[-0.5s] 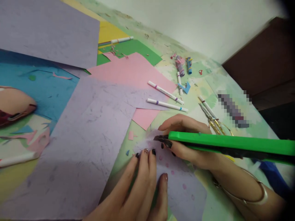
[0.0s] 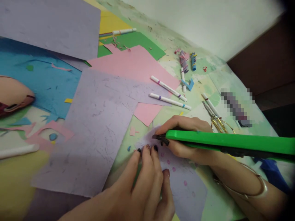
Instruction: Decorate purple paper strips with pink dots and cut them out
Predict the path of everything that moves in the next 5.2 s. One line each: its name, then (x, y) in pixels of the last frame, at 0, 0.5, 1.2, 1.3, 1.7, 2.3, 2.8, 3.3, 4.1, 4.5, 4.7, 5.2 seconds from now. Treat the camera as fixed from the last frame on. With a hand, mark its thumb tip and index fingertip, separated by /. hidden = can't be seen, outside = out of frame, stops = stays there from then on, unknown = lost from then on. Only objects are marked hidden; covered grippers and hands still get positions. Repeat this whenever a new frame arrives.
green utility knife: (226, 143) (223, 144) (225, 149) (225, 147) (224, 149) (231, 154) (228, 155) (226, 155) (226, 156) (228, 158) (228, 156) (226, 156)
left hand: (161, 188)/(163, 178) (161, 192)/(163, 177) (160, 194)/(163, 178) (160, 194)/(163, 179) (160, 192)/(162, 178) (154, 185)/(164, 169) (151, 187)/(162, 169) (152, 185)/(162, 168) stops
right hand: (168, 139)/(155, 134) (169, 139)/(156, 136) (169, 138)/(156, 137) (170, 139)/(156, 137) (169, 139)/(157, 137) (167, 141)/(159, 138) (168, 141)/(160, 138) (168, 141)/(159, 137) (169, 142)/(159, 139) stops

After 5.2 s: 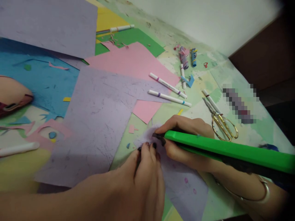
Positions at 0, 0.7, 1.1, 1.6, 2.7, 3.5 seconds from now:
green utility knife: (226, 152) (230, 147) (233, 144) (224, 146) (228, 154) (227, 154)
purple paper strip with pink dots: (180, 174) (171, 146) (153, 142) (152, 147) stops
left hand: (153, 183)/(162, 165) (166, 191)/(167, 164) (171, 202)/(166, 174) (158, 194)/(160, 173) (158, 197)/(161, 172) (157, 194)/(161, 171)

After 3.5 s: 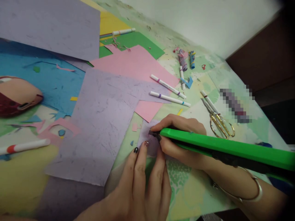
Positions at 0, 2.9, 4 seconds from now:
green utility knife: (224, 149) outside (227, 145)
purple paper strip with pink dots: (153, 145) (177, 137) (162, 128)
left hand: (160, 188)/(162, 167) (163, 158)/(158, 130) (147, 148)/(141, 140)
right hand: (162, 138)/(153, 133) (234, 109)/(228, 101) (163, 149)/(157, 147)

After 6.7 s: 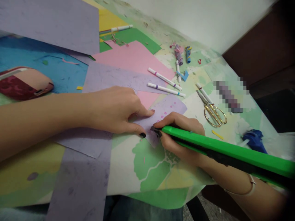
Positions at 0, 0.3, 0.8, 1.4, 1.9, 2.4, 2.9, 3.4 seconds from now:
green utility knife: (224, 152) (225, 153) (229, 150) (247, 152) (261, 165) (257, 159) (252, 150) (254, 150)
purple paper strip with pink dots: (161, 114) (161, 114) (161, 113) (167, 117) (171, 123) stops
left hand: (143, 129)/(137, 124) (143, 131)/(139, 124) (146, 137)/(146, 125) (153, 138)/(151, 126) (159, 156)/(155, 135) (161, 169)/(162, 143) (162, 170)/(160, 144) (163, 170)/(161, 143)
right hand: (164, 133)/(157, 131) (162, 133)/(156, 132) (162, 132)/(156, 129) (170, 136)/(163, 132) (181, 142)/(173, 140) (186, 150)/(177, 145) (185, 148)/(177, 143) (186, 145)/(178, 143)

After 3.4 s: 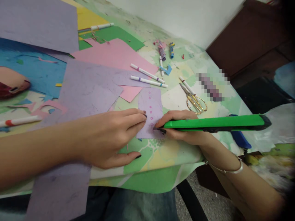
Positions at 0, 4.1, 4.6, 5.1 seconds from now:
green utility knife: (214, 124) (223, 145) (223, 165) (226, 157)

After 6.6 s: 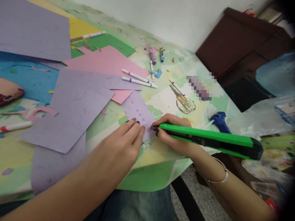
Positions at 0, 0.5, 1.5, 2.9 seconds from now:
green utility knife: (206, 139) (207, 145) (206, 146) (212, 132)
purple paper strip with pink dots: (140, 114) (139, 114) (140, 114) (132, 120)
left hand: (131, 142)/(145, 129) (154, 157)/(143, 130) (145, 156)/(147, 130) (147, 156)/(158, 138)
right hand: (160, 130)/(155, 127) (161, 131)/(155, 128) (160, 130)/(155, 128) (167, 129)/(161, 126)

